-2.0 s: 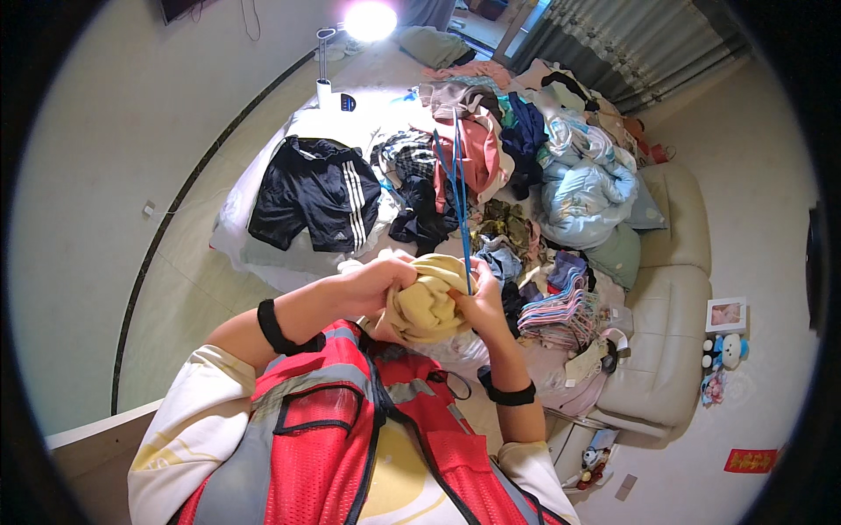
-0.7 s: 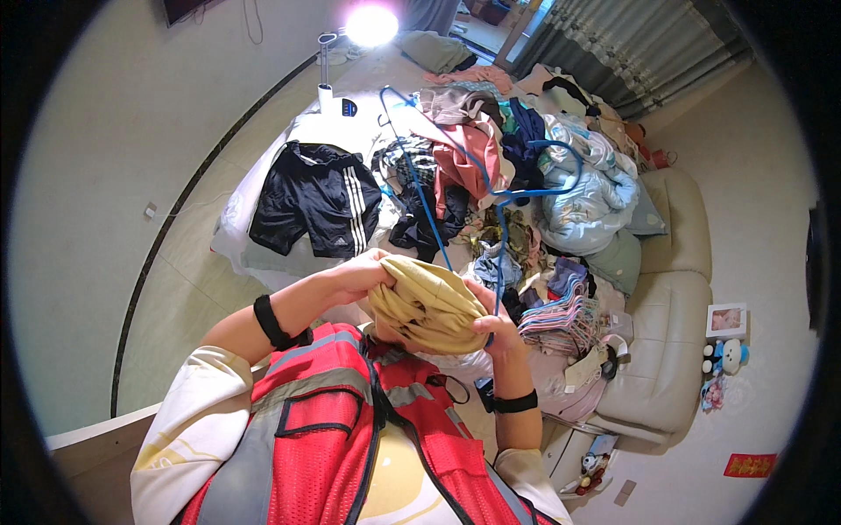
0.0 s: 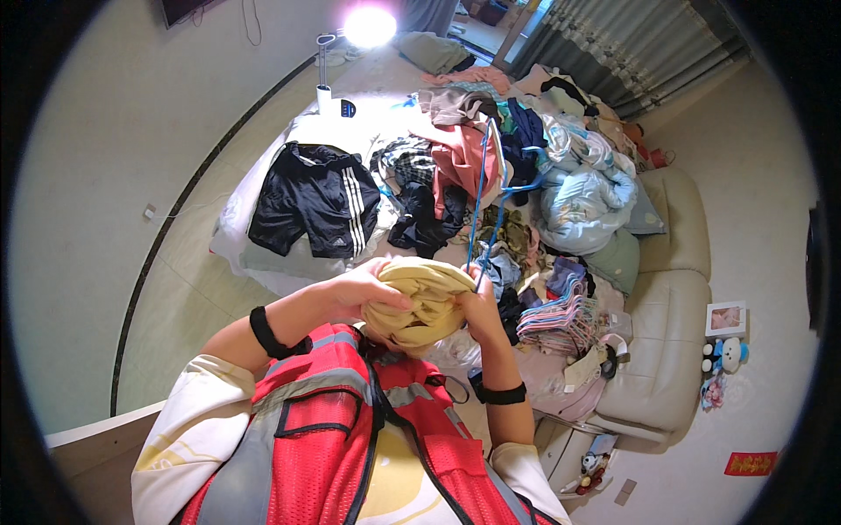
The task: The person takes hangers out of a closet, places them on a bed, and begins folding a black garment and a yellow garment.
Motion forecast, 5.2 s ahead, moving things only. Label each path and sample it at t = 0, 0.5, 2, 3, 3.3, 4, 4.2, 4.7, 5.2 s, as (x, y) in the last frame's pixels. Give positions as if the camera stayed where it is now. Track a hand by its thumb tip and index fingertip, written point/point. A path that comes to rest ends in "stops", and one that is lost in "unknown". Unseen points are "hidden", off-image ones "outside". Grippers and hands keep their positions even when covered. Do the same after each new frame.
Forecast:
yellow garment: (418, 303) (418, 310) (416, 315) (405, 300) (409, 290) (453, 314) (463, 328) (457, 298) (447, 293)
blue clothes hanger: (493, 206) (478, 209) (470, 219) (443, 212) (482, 209) (563, 219) (567, 209) (614, 242) (526, 205)
left hand: (410, 307)/(427, 284) (386, 281)/(388, 270) (390, 295)/(388, 285) (382, 293)/(407, 274) (402, 300)/(414, 274) (407, 300)/(415, 261) (409, 321)/(421, 292) (362, 291)/(349, 282) (407, 278)/(405, 255)
right hand: (455, 292)/(453, 275) (455, 332)/(427, 284) (452, 336)/(421, 297) (433, 288)/(437, 276) (423, 299)/(436, 274) (490, 275)/(483, 283) (497, 278)/(491, 289) (544, 285)/(530, 274) (472, 293)/(481, 268)

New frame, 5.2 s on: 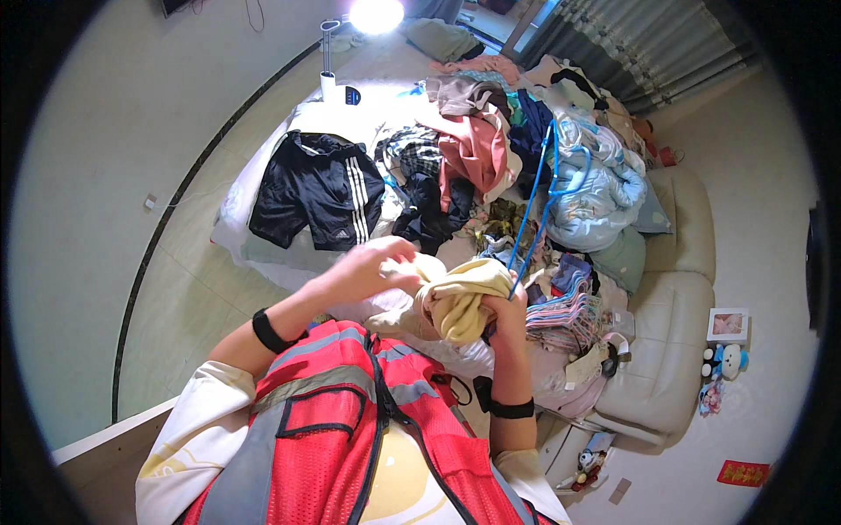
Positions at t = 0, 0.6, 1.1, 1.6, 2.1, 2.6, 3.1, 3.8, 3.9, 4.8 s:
yellow garment: (455, 297) (437, 300) (441, 306) (427, 303) (418, 305) (423, 308) (420, 304) (414, 274) (413, 275) (415, 286)
blue clothes hanger: (539, 207) (506, 216) (504, 210) (477, 199) (474, 214) (469, 210) (469, 199) (494, 194) (478, 187) (519, 205)
left hand: (413, 281)/(411, 256) (419, 285)/(425, 270) (416, 298)/(431, 290) (410, 311)/(434, 287) (401, 280)/(395, 272) (395, 301)/(414, 287) (390, 312)/(429, 291) (403, 294)/(416, 271) (405, 299)/(413, 275) (397, 296)/(415, 271)
right hand: (479, 297)/(490, 270) (465, 313)/(459, 276) (462, 322)/(462, 279) (443, 296)/(464, 277) (444, 317)/(438, 286) (454, 325)/(439, 285) (445, 299)/(450, 276) (441, 298)/(458, 278) (438, 293)/(451, 275) (457, 297)/(460, 274)

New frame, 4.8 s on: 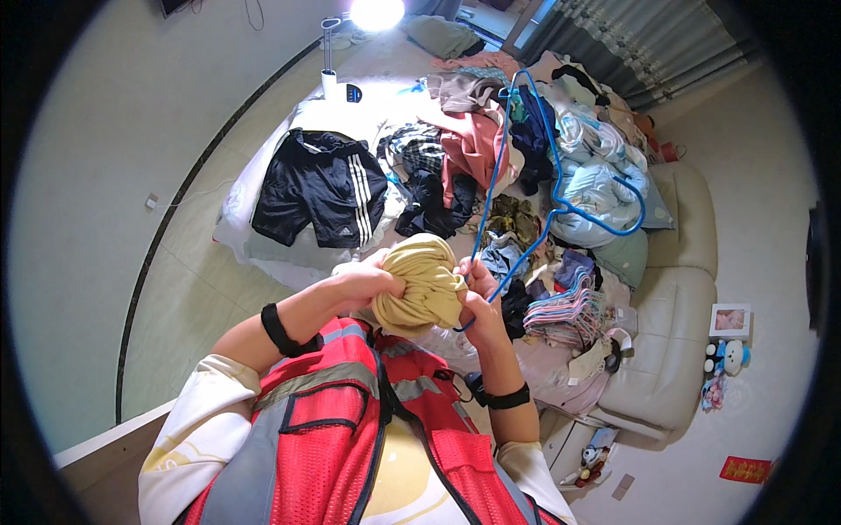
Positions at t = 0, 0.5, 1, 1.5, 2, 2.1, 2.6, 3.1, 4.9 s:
yellow garment: (420, 282) (424, 274) (406, 275) (419, 287) (428, 274) (429, 275) (430, 283) (428, 290) (381, 281)
blue clothes hanger: (523, 201) (584, 234) (459, 201) (544, 238) (581, 241) (581, 236) (532, 233) (536, 220) (489, 255)
left hand: (402, 292)/(420, 267) (408, 280)/(423, 259) (420, 267)/(421, 267) (421, 271)/(424, 261) (410, 265)/(416, 250) (412, 271)/(418, 254) (426, 287)/(436, 263) (395, 299)/(417, 278) (352, 294)/(361, 267)
right hand: (463, 292)/(464, 270) (469, 288)/(493, 265) (430, 289)/(452, 271) (482, 295)/(486, 280) (518, 288)/(513, 280) (504, 281)/(510, 275) (467, 299)/(472, 279) (488, 302)/(479, 281) (466, 282)/(480, 282)

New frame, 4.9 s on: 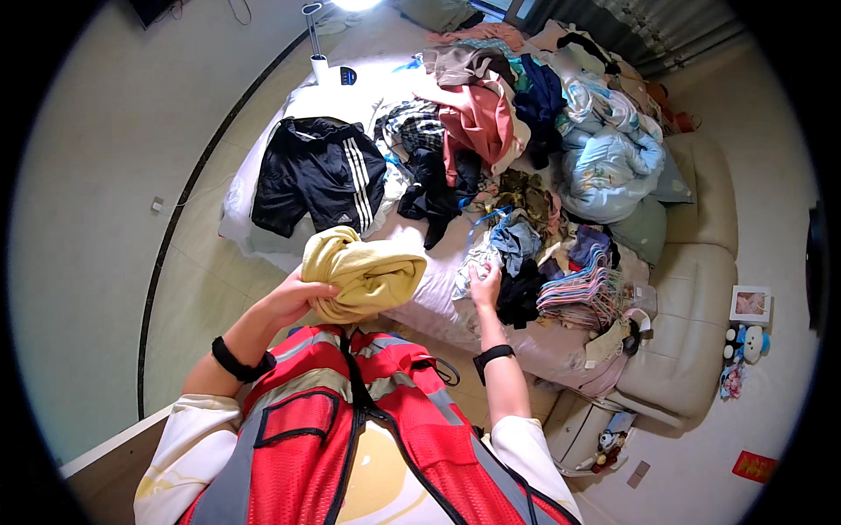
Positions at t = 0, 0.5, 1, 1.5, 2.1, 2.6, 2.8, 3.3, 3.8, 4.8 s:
yellow garment: (364, 274) (378, 268) (373, 247) (389, 239) (387, 247) (404, 250) (409, 253) (410, 252) (353, 250) (410, 237)
blue clothes hanger: (485, 236) (423, 239) stops
left hand: (333, 291)/(343, 261) (372, 282)/(382, 261) (420, 294)/(400, 276) (427, 293)/(412, 267) (429, 305)/(418, 271) (418, 280)/(415, 251) (397, 249)/(397, 224) (357, 235)/(364, 220) (352, 234)/(362, 220) (370, 248)/(362, 222)
right hand: (468, 265)/(483, 263) (406, 283)/(399, 277) (392, 302)/(384, 281) (430, 234)/(410, 227) (443, 246)/(420, 236) (408, 247)/(395, 238) (396, 256)/(389, 244) (504, 255)/(496, 238) (550, 228)/(554, 213) (413, 227)/(415, 198)

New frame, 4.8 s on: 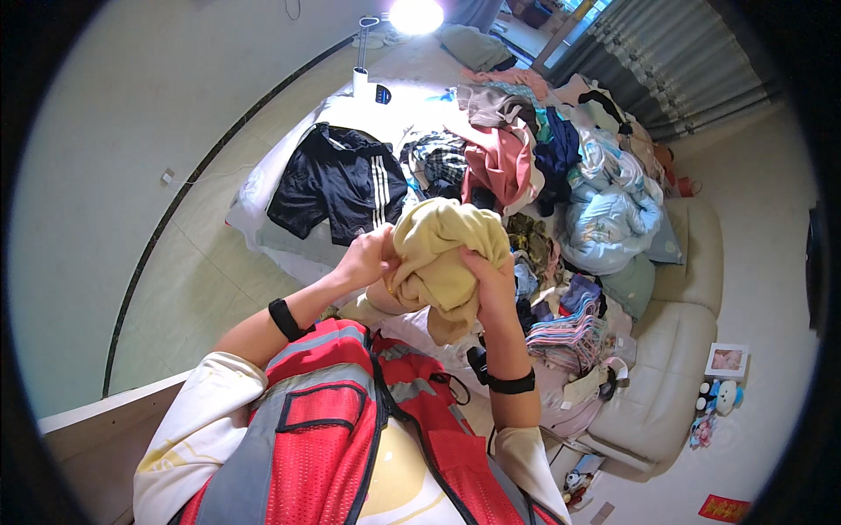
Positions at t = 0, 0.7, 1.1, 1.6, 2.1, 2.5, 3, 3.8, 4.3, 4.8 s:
yellow garment: (447, 260) (488, 256) (469, 258) (438, 276) (415, 307) (420, 309) (415, 297) (395, 277) (387, 274) (389, 273)
left hand: (401, 262)/(397, 237) (366, 249)/(387, 246) (349, 194)/(371, 194) (422, 232)/(442, 236) (417, 309)/(443, 272) (402, 279)/(407, 273) (395, 254)/(410, 256) unknown
right hand: (462, 251)/(465, 226) (576, 252)/(580, 237) (578, 281)/(580, 270) (502, 275)/(515, 254) (435, 290)/(424, 273) (453, 288)/(437, 271) (436, 291)/(448, 285) (414, 297)/(426, 287) (439, 283)/(438, 275) (463, 277)/(457, 290)

